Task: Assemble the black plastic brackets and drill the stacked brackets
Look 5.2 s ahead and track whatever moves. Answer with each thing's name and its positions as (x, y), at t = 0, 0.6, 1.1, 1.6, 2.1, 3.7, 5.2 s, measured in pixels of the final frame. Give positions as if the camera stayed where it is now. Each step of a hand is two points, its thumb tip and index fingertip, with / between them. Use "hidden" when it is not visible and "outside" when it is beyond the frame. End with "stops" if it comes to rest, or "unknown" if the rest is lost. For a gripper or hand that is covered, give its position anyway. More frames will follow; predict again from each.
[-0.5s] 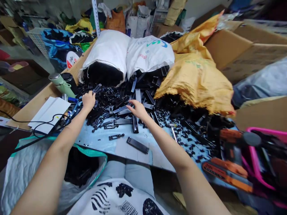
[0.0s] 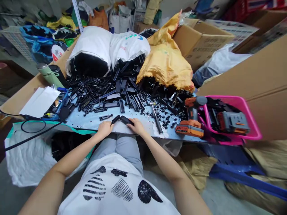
green and white woven sack: (47, 152) (38, 152) (41, 153) (63, 136) stops
black plastic channel bracket: (127, 121) (128, 123) (128, 123) (128, 122) (136, 123) (124, 124) (120, 123)
black plastic link arm: (115, 119) (114, 123) (114, 123) (116, 121) (118, 123) hidden (117, 131)
left hand: (114, 124)/(112, 125) (51, 149)/(50, 153) (47, 152)/(45, 151) (118, 126)/(116, 121) (120, 124)/(119, 120) (121, 123)/(124, 121) (111, 129)/(108, 120)
right hand: (128, 124)/(128, 119) (131, 127)/(131, 121) (130, 127)/(130, 121) (129, 126)/(128, 120) (136, 120)/(133, 116) (167, 100)/(168, 101) (133, 126)/(132, 124)

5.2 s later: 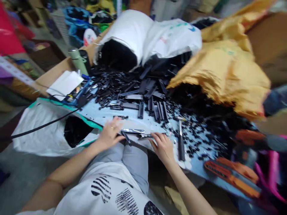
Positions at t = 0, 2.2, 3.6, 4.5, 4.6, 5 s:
black plastic link arm: (127, 139) (121, 137) (129, 138) (126, 136) (126, 134) hidden
right hand: (147, 139)/(147, 136) (118, 146)/(121, 148) (168, 129)/(167, 126) (151, 134)/(150, 135) (149, 134)/(148, 135) (145, 139)/(144, 134)

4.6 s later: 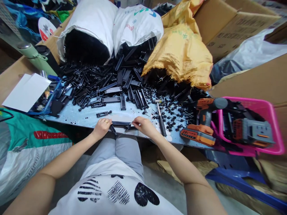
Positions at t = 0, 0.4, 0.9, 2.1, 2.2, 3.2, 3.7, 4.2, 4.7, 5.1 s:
black plastic channel bracket: (121, 124) (122, 125) (128, 164) (117, 107) stops
black plastic pronged bracket: (133, 127) (133, 127) (146, 168) hidden hidden hidden hidden hidden hidden hidden
black plastic channel bracket: hidden hidden hidden (126, 116) (122, 126) (131, 126) (129, 128) (131, 123) (125, 123) (129, 126)
black plastic link arm: (104, 113) (104, 113) (104, 113) (95, 109) (96, 109) (112, 116) (123, 120) (124, 121) (120, 119) hidden
left hand: (112, 124)/(113, 121) (122, 131)/(124, 124) (124, 157)/(128, 157) (95, 112)/(95, 109) (97, 112)/(96, 108) unknown
right hand: (133, 123)/(133, 125) (132, 129)/(130, 125) (150, 170)/(145, 163) (129, 122)/(129, 117) (124, 130)/(123, 126) (129, 131)/(122, 128) (130, 119)/(127, 114) (127, 127)/(125, 116) (125, 119)/(124, 111) (162, 86)/(160, 86)

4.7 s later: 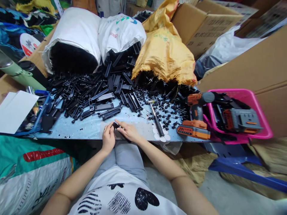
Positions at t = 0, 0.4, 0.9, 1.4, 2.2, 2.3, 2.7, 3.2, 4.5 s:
black plastic channel bracket: (121, 129) (125, 131) (111, 131) (110, 132) (112, 131) (116, 131) (122, 130) stops
black plastic link arm: (115, 125) hidden hidden hidden hidden hidden hidden (112, 137) hidden
black plastic pronged bracket: hidden hidden (132, 130) (132, 136) (132, 134) (136, 134) (140, 135) stops
left hand: (113, 128)/(114, 121) (118, 131)/(123, 128) (122, 132)/(123, 128) (127, 141)/(124, 129) (128, 136)/(126, 128) (134, 130)/(134, 123) (138, 117)/(138, 117) (109, 127)/(107, 129) (116, 138)/(114, 140)
right hand: (120, 126)/(118, 117) (152, 87)/(150, 87) (137, 125)/(139, 123) (130, 138)/(132, 135) (131, 136)/(131, 132) (136, 132)/(136, 130) (144, 110)/(143, 107) (139, 121)/(137, 120) (111, 137)/(107, 130)

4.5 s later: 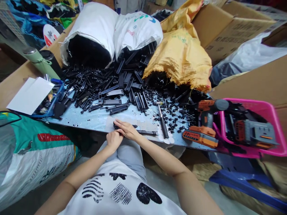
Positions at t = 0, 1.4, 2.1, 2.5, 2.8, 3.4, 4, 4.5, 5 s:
black plastic channel bracket: (126, 126) (122, 128) (132, 166) (117, 136) (120, 128) (122, 137) (124, 141) (119, 116) (119, 106)
black plastic pronged bracket: (147, 132) (138, 132) (151, 172) (133, 136) (141, 126) (137, 138) (127, 140) (123, 117) hidden
black plastic channel bracket: hidden hidden hidden hidden hidden hidden hidden (120, 91) (129, 126)
left hand: (121, 132)/(119, 134) (133, 134)/(132, 127) (129, 148)/(126, 151) (120, 126)/(115, 132) (119, 120)/(114, 125) (122, 135)/(117, 134) (125, 146)/(126, 131) (124, 121)/(126, 112) (99, 108)/(97, 106)
right hand: (117, 131)/(114, 123) (138, 134)/(134, 126) (152, 161)/(148, 156) (132, 128)/(136, 133) (123, 133)/(126, 122) (138, 141)/(143, 138) (116, 118)/(111, 117) (121, 97)/(121, 92) (134, 124)/(128, 121)

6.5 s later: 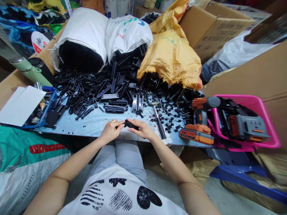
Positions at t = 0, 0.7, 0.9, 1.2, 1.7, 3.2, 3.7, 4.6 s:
black plastic channel bracket: (132, 125) (130, 127) (128, 126) (125, 132) (121, 129) (113, 131) (121, 128) (122, 128)
black plastic link arm: (122, 124) (123, 121) (123, 119) hidden hidden hidden hidden (118, 135)
black plastic pronged bracket: hidden hidden hidden hidden hidden (131, 134) (144, 132) (137, 133)
left hand: (123, 125)/(125, 121) (123, 122)/(126, 115) (122, 122)/(124, 116) (120, 132)/(123, 123) (117, 130)/(121, 125) (129, 137)/(125, 130) (152, 115)/(155, 115) (112, 126)/(113, 122)
right hand: (129, 130)/(126, 119) (127, 125)/(127, 114) (124, 125)/(124, 114) (143, 98)/(143, 95) unknown

